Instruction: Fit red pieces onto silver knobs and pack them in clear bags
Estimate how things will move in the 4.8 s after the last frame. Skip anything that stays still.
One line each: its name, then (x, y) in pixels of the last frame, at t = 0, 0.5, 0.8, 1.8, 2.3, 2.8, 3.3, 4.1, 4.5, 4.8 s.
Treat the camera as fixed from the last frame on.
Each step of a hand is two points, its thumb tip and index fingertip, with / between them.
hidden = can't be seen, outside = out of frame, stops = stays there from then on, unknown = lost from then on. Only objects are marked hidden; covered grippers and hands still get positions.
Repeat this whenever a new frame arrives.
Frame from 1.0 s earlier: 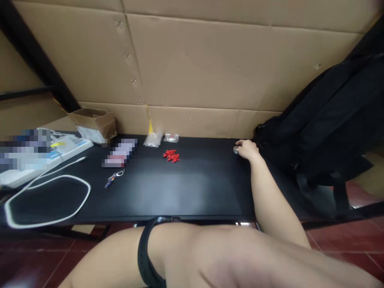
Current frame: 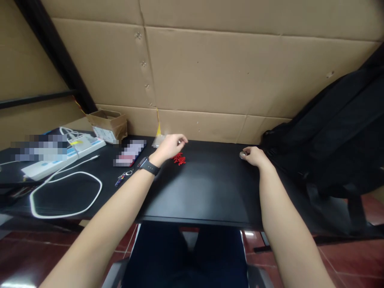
silver knob: (243, 154) (243, 154) (242, 149) (204, 153) stops
small red piece: hidden hidden (179, 151) (203, 155) (203, 155) (200, 154) (201, 152) (202, 152) (202, 150) hidden
left hand: (186, 146)/(189, 147) (176, 155)/(177, 156) (177, 152)/(179, 150) (200, 154)/(203, 154) (201, 154)/(203, 154) (201, 154)/(202, 155) (201, 152)/(202, 152) (204, 154)/(202, 153) (204, 154)/(201, 154) (199, 149)/(200, 151)
right hand: (242, 156)/(242, 152) (243, 156)/(241, 152) (239, 152)/(239, 145) (205, 159)/(205, 146) (205, 159)/(205, 146) (203, 160)/(205, 153) (202, 159)/(204, 150) (204, 157)/(203, 153) (205, 154)/(204, 153) (205, 153)/(205, 155)

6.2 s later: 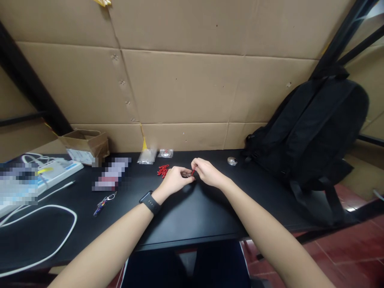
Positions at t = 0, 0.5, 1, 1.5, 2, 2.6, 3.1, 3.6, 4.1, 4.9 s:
silver knob: (188, 174) (199, 169) (202, 167) (202, 167) (202, 167) hidden hidden hidden hidden hidden
small red piece: (193, 172) (198, 167) (203, 164) (203, 164) (203, 164) hidden hidden hidden hidden hidden
silver knob: hidden (231, 161) (231, 161) (230, 160) (227, 154) (185, 163) (186, 165) (186, 167) (186, 165) (185, 169)
left hand: (195, 178)/(195, 173) (191, 173)/(192, 168) (163, 169)/(166, 167) (159, 173)/(159, 169) (155, 168)/(162, 163) (186, 165)/(187, 163) (186, 165)/(188, 164) (185, 165)/(188, 166) (189, 165)/(186, 164) (192, 169)/(193, 166)
right hand: (197, 168)/(194, 171) (202, 165)/(199, 166) (228, 163)/(227, 157) (231, 162)/(229, 155) (227, 157)/(226, 147) (192, 168)/(188, 156) (192, 169)/(187, 157) (190, 170)/(186, 159) (191, 164)/(189, 163) (192, 165)/(193, 169)

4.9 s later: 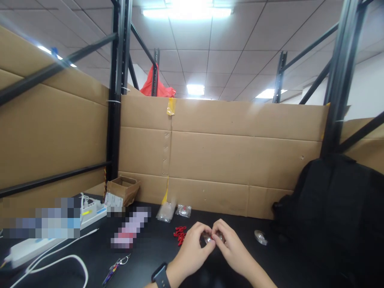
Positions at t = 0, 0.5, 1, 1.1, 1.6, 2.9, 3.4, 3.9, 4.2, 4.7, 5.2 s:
silver knob: hidden hidden (220, 239) (220, 238) (216, 222) (212, 231) (211, 235) (211, 235) (211, 230) (215, 227) (217, 226)
small red piece: hidden hidden (225, 233) (225, 233) (222, 223) (216, 230) (216, 233) (215, 237) (216, 233) (220, 230) (222, 230)
silver knob: (209, 239) (208, 243) (208, 247) (209, 246) (208, 240) (209, 231) (209, 235) (208, 235) (209, 231) (213, 228) (215, 227)
small red piece: (209, 237) (211, 240) (204, 241) (205, 240) (205, 236) (206, 230) (205, 233) (205, 233) (205, 231) (209, 228) (210, 228)
left hand: (214, 239)/(214, 235) (211, 243)/(212, 245) (207, 242)/(208, 245) (207, 242)/(208, 246) (205, 234)/(206, 237) (207, 231)/(207, 232) (207, 234)/(208, 234) (207, 235)/(209, 235) (197, 227)/(199, 223) (168, 215)/(169, 203) (166, 213)/(166, 201)
right hand: (213, 234)/(215, 240) (215, 234)/(215, 240) (223, 238)/(221, 235) (223, 237)/(221, 237) (221, 226)/(220, 229) (214, 229)/(214, 231) (212, 237)/(210, 226) (210, 242)/(208, 227) (211, 239)/(210, 224) (216, 235)/(214, 222) (217, 234)/(215, 221)

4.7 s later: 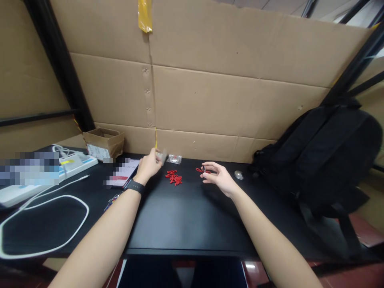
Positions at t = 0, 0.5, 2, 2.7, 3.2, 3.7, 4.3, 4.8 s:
silver knob: (203, 170) (205, 169) (211, 166) hidden hidden hidden hidden hidden
silver knob: (202, 170) (203, 169) (210, 166) hidden hidden hidden hidden hidden
small red piece: (199, 170) (199, 170) (206, 167) hidden hidden hidden hidden hidden
small clear plastic bag: (161, 157) (162, 157) (174, 154) (206, 187) (200, 182) stops
left hand: (160, 162)/(160, 153) (157, 161)/(157, 151) (169, 156)/(172, 153) (201, 195)/(202, 188) (203, 192)/(201, 182) stops
right hand: (204, 175)/(203, 165) (205, 174)/(204, 165) (209, 170)/(210, 161) (212, 184)/(211, 176) (212, 196)/(208, 191) (212, 197)/(209, 190) (204, 191)/(207, 186) (204, 188)/(205, 183)

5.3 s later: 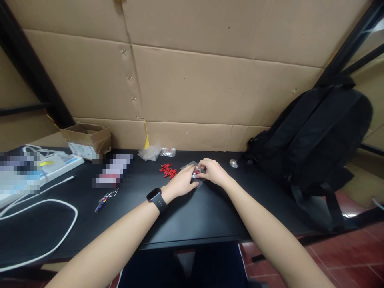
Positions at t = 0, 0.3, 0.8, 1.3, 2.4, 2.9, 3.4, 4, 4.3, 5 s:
small clear plastic bag: (194, 174) (196, 173) (198, 175) (197, 175) (197, 170) (197, 176) (197, 175) (197, 174) (192, 159) (187, 152)
left hand: (199, 183)/(199, 169) (199, 184)/(200, 166) (198, 186)/(199, 164) (198, 185)/(199, 162) (192, 172)/(193, 175) (190, 173)/(194, 167) (192, 178)/(195, 175) (193, 175)/(194, 174) (189, 172)/(190, 172) (167, 168)/(170, 168)
right hand: (197, 176)/(200, 170) (199, 174)/(198, 168) (201, 170)/(197, 167) (201, 168)/(196, 166) (200, 171)/(199, 174) (203, 178)/(196, 174) (202, 175)/(197, 175) (197, 179)/(195, 171) (193, 163)/(191, 158) (228, 158)/(226, 155)

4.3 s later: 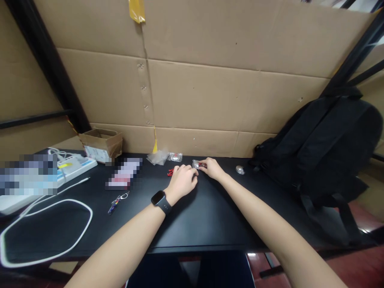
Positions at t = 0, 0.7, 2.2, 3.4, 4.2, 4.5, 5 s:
small clear plastic bag: (199, 165) (195, 158) stops
silver knob: (240, 170) hidden (240, 169) (202, 171) (201, 169) stops
left hand: (196, 177)/(197, 177) (175, 172)/(178, 172) (178, 180)/(179, 181) (200, 171)/(202, 174) (200, 172)/(202, 173) (197, 172)/(201, 174) (200, 170)/(201, 171)
right hand: (200, 168)/(198, 163) (234, 164)/(232, 161) (240, 173)/(239, 166) (205, 179)/(202, 164) (202, 178)/(205, 168) (199, 180)/(204, 172) (202, 172)/(201, 173)

